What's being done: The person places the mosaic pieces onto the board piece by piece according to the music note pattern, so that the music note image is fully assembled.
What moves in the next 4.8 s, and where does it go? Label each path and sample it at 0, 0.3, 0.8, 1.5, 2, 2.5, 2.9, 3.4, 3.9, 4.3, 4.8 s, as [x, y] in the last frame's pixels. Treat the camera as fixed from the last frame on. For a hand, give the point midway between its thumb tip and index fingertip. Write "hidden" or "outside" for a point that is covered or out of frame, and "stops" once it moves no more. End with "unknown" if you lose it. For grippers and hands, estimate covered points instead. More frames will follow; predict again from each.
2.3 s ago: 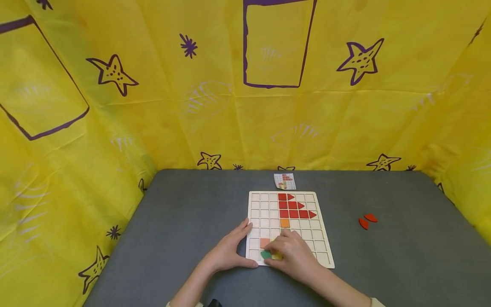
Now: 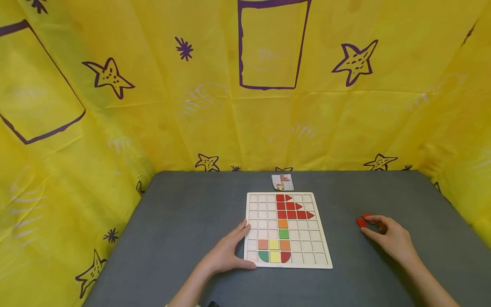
red quarter-circle mosaic piece: [367, 217] [367, 217] [369, 217] [365, 217] [366, 216] [366, 215] [359, 213] [299, 224] [273, 232] stops
right hand: [362, 226] [362, 228] [367, 222] [364, 218] [369, 225] [364, 219] [356, 215] [296, 229] [269, 237] [268, 236] [279, 229]

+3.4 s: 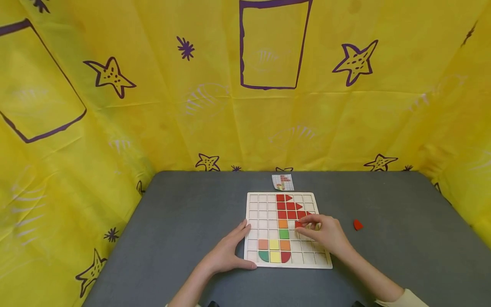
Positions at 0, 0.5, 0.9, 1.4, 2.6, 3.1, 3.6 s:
red quarter-circle mosaic piece: [299, 224] [273, 232] stops
red quarter-circle mosaic piece: [357, 224] [357, 224] [357, 224] [357, 224] [356, 224] [348, 224] [313, 224]
right hand: [297, 229] [270, 237] [268, 235] [279, 229] [356, 228] [348, 226] [312, 227]

